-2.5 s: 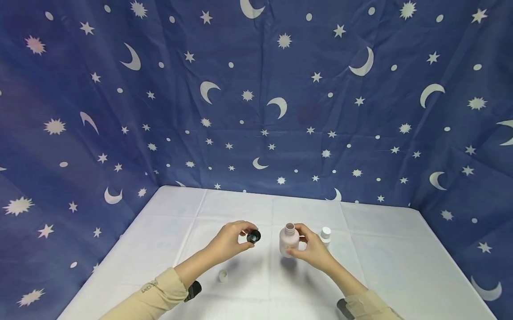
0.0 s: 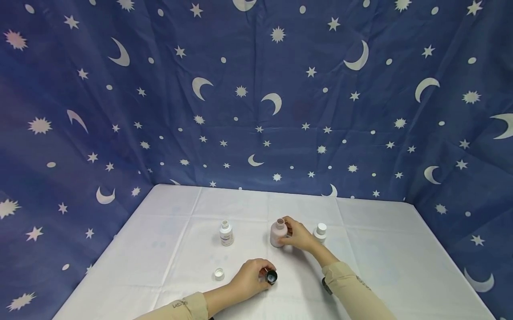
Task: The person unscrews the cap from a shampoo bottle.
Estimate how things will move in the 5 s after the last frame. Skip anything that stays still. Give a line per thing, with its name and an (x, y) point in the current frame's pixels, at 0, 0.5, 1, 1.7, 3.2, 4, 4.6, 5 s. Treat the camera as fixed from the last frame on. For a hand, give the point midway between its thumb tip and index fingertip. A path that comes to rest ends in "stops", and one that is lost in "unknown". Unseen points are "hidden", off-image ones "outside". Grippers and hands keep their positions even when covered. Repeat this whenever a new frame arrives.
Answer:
left hand: (273, 280) (275, 281) (276, 280) (275, 277) (273, 274) (268, 263) (272, 256) (278, 250)
right hand: (277, 232) (276, 232) (276, 232) (276, 233) (280, 235) (286, 235) (291, 248) (304, 256)

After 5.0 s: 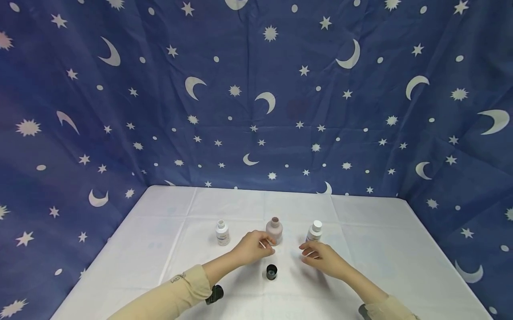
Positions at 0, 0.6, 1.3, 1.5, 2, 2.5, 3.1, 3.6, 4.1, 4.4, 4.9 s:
white bottle cap: (317, 225) (317, 225) (317, 225) (317, 225) (317, 225) (317, 225) (317, 225) (317, 225) (316, 225) (316, 223) (316, 214)
left hand: (274, 248) (286, 236) (305, 223) (307, 221) (308, 214) (314, 216) (320, 220) (319, 226) (318, 227) (318, 224) (319, 213)
right hand: (300, 253) (319, 251) (329, 245) (330, 242) (330, 237) (328, 236) (320, 237) (314, 238) (311, 240) (313, 237) (315, 231)

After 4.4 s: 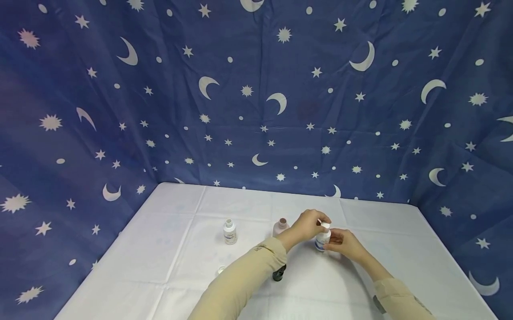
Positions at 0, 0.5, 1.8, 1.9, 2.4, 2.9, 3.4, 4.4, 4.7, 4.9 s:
white bottle with blue label: (322, 238) (327, 232) (323, 236) (323, 237) (320, 243) (318, 247) (318, 252) (317, 247) stops
white bottle cap: (325, 226) (326, 216) (313, 226) (312, 229) (312, 234) (311, 237) (314, 241) (310, 235) stops
left hand: (327, 227) (328, 216) (314, 227) (313, 229) (314, 235) (312, 239) (315, 243) (313, 242) stops
right hand: (322, 240) (324, 233) (322, 239) (322, 241) (317, 246) (314, 248) (314, 251) (313, 247) stops

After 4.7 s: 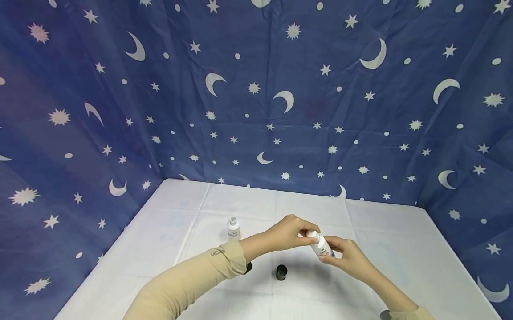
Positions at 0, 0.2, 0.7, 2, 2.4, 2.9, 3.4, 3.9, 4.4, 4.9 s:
left hand: (318, 241) (318, 239) (319, 238) (311, 238) (313, 234) (313, 234) (313, 235) (312, 234) (310, 230) (307, 233)

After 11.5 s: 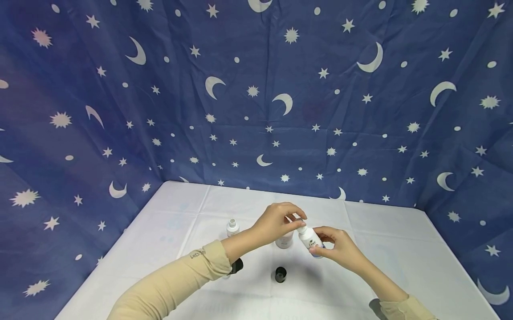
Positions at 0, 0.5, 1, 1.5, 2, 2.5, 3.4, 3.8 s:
white bottle with blue label: (311, 240) (312, 242) (313, 243) (313, 242) (313, 242) (314, 241) (318, 239) (323, 237)
white bottle cap: (301, 226) (300, 227) (301, 226) (301, 225) (300, 224) (299, 224) (287, 216) (289, 217)
left hand: (305, 223) (301, 228) (303, 227) (304, 224) (304, 223) (299, 224) (289, 217) (289, 219)
right hand: (308, 242) (309, 243) (310, 243) (309, 243) (309, 243) (310, 243) (315, 240) (320, 238)

